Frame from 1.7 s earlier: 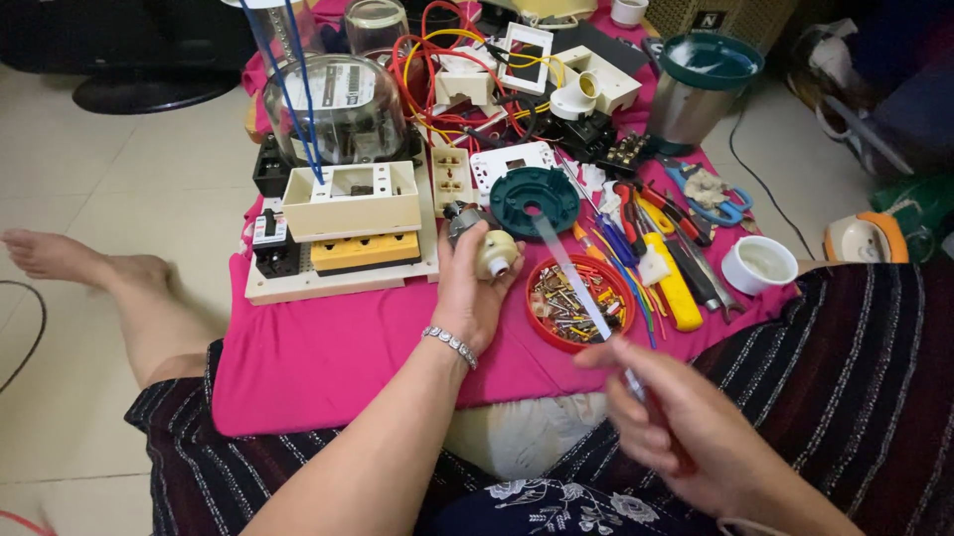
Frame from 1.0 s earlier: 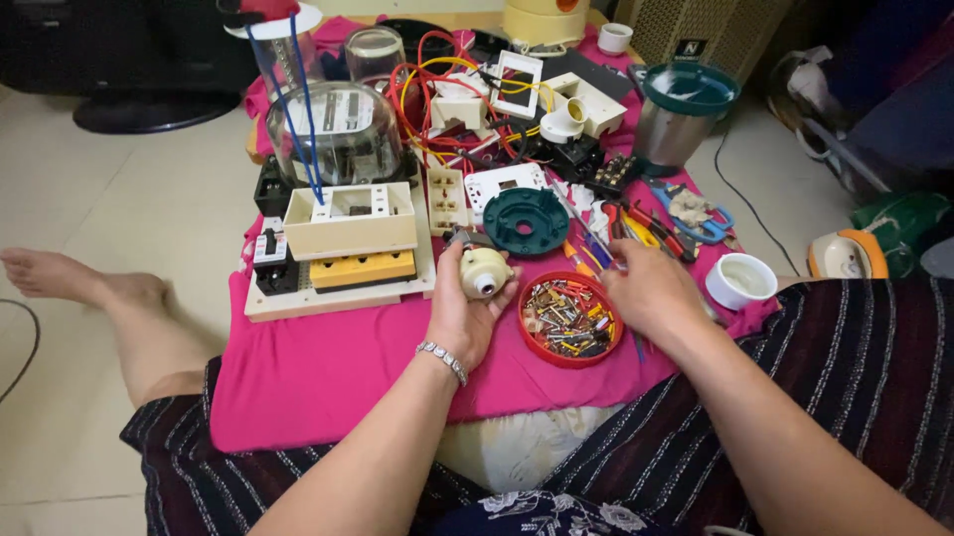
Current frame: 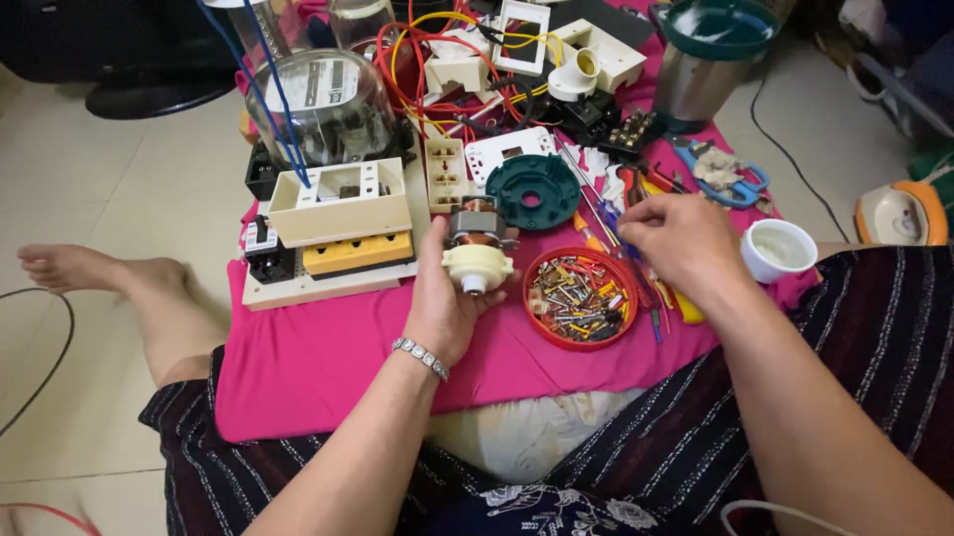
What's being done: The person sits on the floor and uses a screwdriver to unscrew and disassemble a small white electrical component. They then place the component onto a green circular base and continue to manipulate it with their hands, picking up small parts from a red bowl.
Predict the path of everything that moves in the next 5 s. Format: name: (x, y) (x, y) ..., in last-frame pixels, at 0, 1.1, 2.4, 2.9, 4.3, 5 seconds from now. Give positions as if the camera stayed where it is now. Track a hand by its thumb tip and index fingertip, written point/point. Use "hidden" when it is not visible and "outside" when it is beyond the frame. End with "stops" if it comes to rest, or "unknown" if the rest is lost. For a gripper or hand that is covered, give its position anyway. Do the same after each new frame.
small electric motor with white plastic end: (477, 247) (466, 250) (485, 250) (480, 247) (515, 258) (512, 241)
left hand: (433, 211)/(480, 230) (429, 227)/(464, 226) (492, 264)/(472, 222) (488, 259)/(469, 223) (507, 261)/(517, 250) (527, 259)/(512, 225)
right hand: (623, 235)/(624, 225) (543, 265)/(550, 235) (531, 242)/(531, 242) (520, 242)/(524, 244) (533, 249)/(531, 231) (499, 233)/(511, 203)

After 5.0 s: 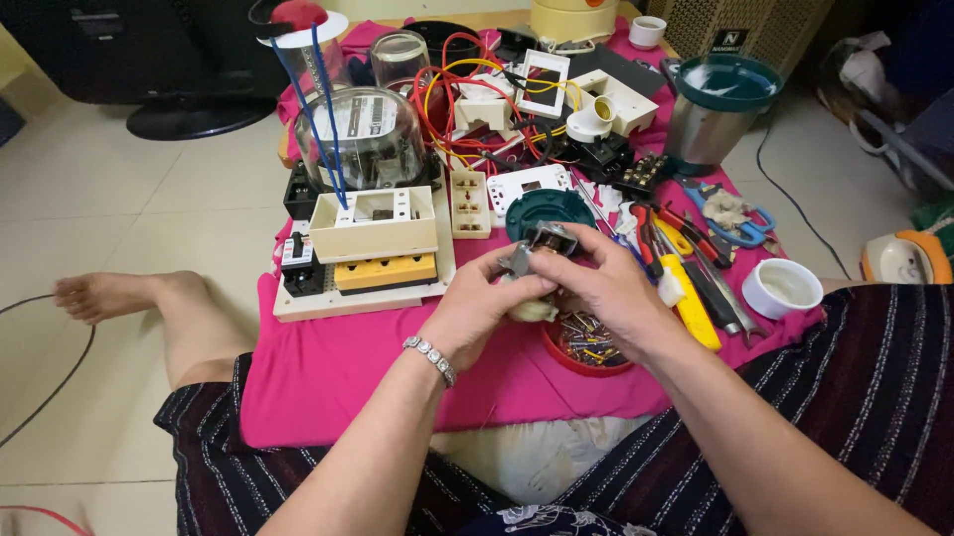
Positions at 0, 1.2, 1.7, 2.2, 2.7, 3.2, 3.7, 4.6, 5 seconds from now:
small electric motor with white plastic end: (540, 268) (579, 257) (573, 260) (566, 269) (573, 264) (636, 233) (652, 232) (483, 321) (475, 326)
green circular plastic base: (549, 220) (549, 220) (549, 220) (549, 220) (549, 220) (556, 224) (517, 295) (478, 341) (480, 348)
left hand: (555, 285)/(539, 253) (511, 268)/(503, 246) (513, 260)/(510, 241) (521, 267)/(515, 249) (534, 264)/(527, 248) (553, 249)/(520, 224) (484, 311)/(468, 283) (443, 356)/(437, 321) (446, 365)/(436, 332)
right hand: (529, 259)/(540, 232) (574, 244)/(591, 208) (550, 270)/(570, 212) (540, 285)/(554, 224) (552, 278)/(569, 220) (626, 228)/(653, 191) (655, 211)/(674, 189) (464, 336)/(475, 273) (461, 347)/(463, 282)

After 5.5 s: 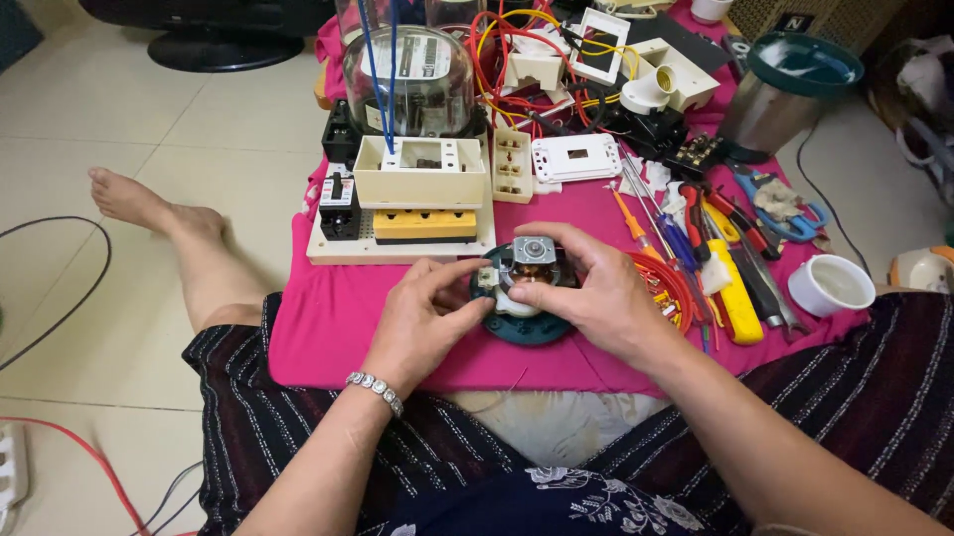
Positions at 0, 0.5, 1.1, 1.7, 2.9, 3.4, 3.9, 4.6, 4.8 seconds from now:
red bowl of screws and small parts: (644, 299) (644, 299) (644, 299) (644, 299) (636, 300) (628, 286) (595, 232) stops
left hand: (485, 311)/(481, 265) (488, 308)/(483, 266) (477, 278)/(476, 281) (475, 282)/(476, 287) (499, 278)/(489, 269) (498, 283)/(489, 274) (499, 282)/(493, 270) (557, 309)/(535, 238) (557, 311)/(536, 238)
right hand: (518, 301)/(521, 234) (522, 306)/(521, 239) (519, 308)/(517, 239) (515, 310)/(514, 240) (632, 262)/(634, 245) (641, 249)/(642, 247) (626, 242)/(624, 243) (577, 306)/(575, 288) (577, 306)/(574, 288)

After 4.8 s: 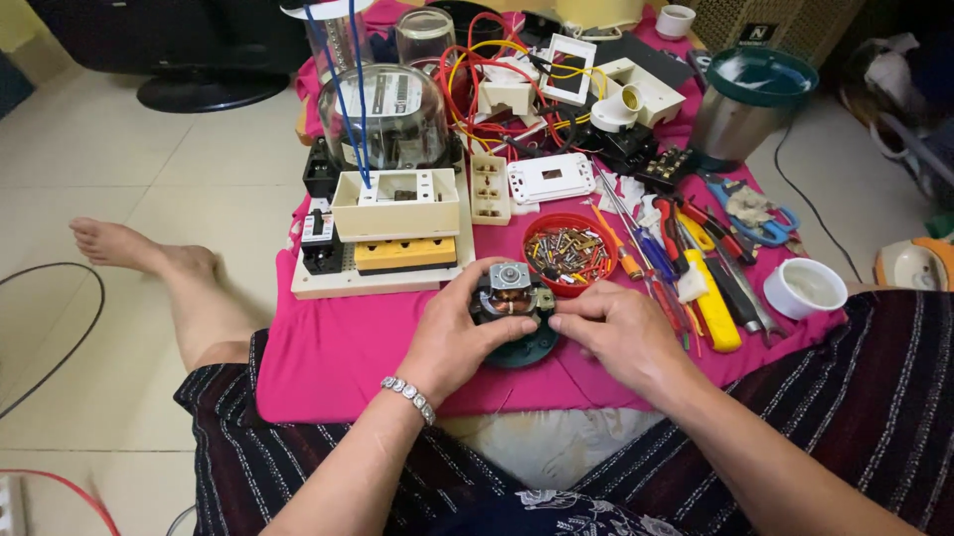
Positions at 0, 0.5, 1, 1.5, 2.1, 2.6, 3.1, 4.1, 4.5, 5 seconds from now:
left hand: (537, 335)/(512, 264) (540, 324)/(509, 261) (545, 333)/(513, 266) (544, 330)/(510, 266) (548, 333)/(515, 269) (543, 342)/(508, 251) (471, 314)/(463, 316) (464, 298)/(456, 302) (477, 313)/(469, 308) (475, 312)/(470, 305)
right hand: (559, 327)/(555, 309) (561, 318)/(556, 306) (560, 320)/(555, 314) (565, 293)/(563, 318) (562, 296)/(560, 308) (572, 271)/(565, 300) (546, 301)/(544, 298) (553, 291)/(552, 282) (548, 301)/(545, 293) (544, 297)/(543, 289)

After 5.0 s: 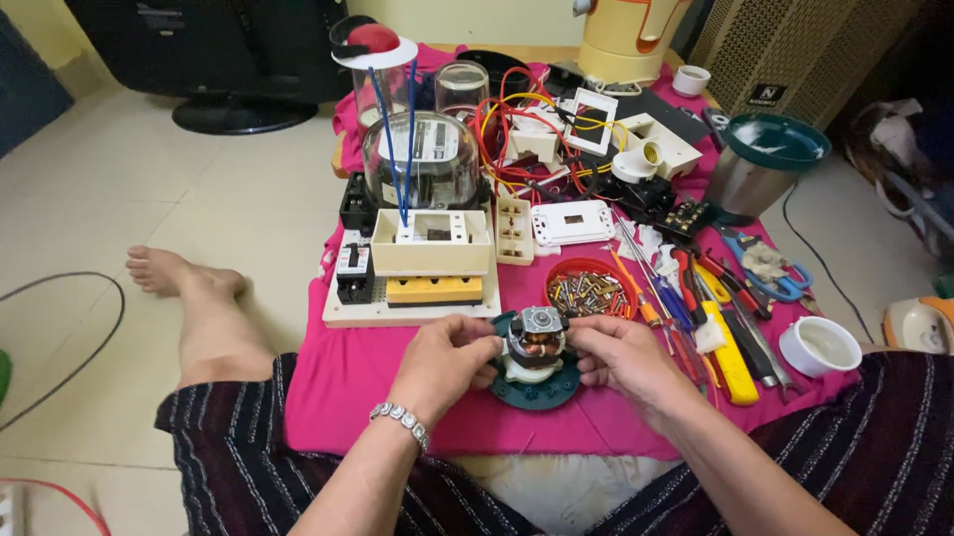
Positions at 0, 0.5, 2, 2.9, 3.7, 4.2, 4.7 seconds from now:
left hand: (497, 347)/(491, 339) (492, 363)/(495, 339) (506, 343)/(505, 334) (513, 314)/(516, 322) stops
right hand: (565, 337)/(562, 328) (574, 333)/(560, 328) (643, 315)/(645, 315) (662, 294)/(653, 288) (624, 297)/(604, 289) (637, 297)/(616, 285) (645, 289)/(614, 282)

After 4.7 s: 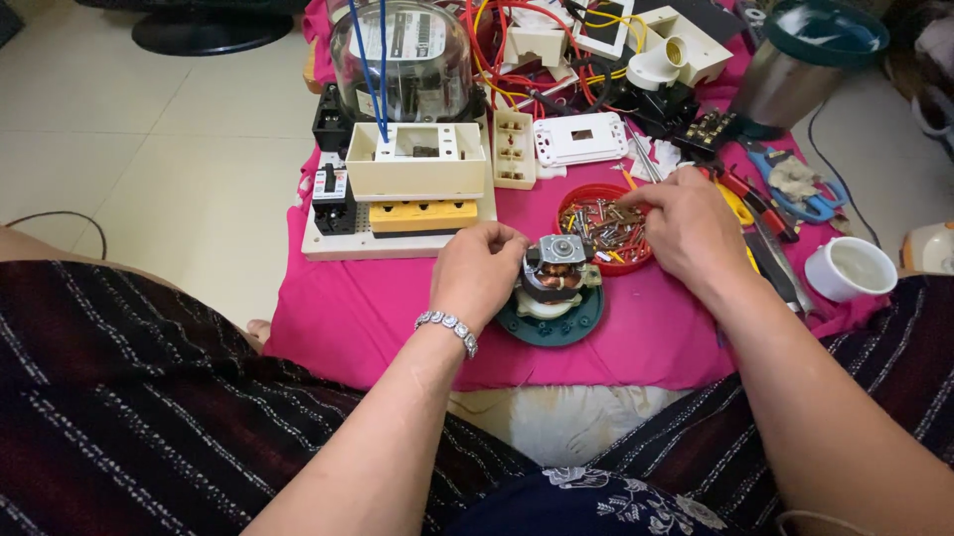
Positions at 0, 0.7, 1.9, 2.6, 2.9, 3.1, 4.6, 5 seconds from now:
right hand: (660, 214)/(625, 209) (651, 221)/(617, 213) (617, 228)/(618, 221) (598, 270)/(594, 261) (594, 271)/(597, 261) (602, 261)/(601, 257) (677, 215)/(645, 210) (673, 228)/(640, 232)

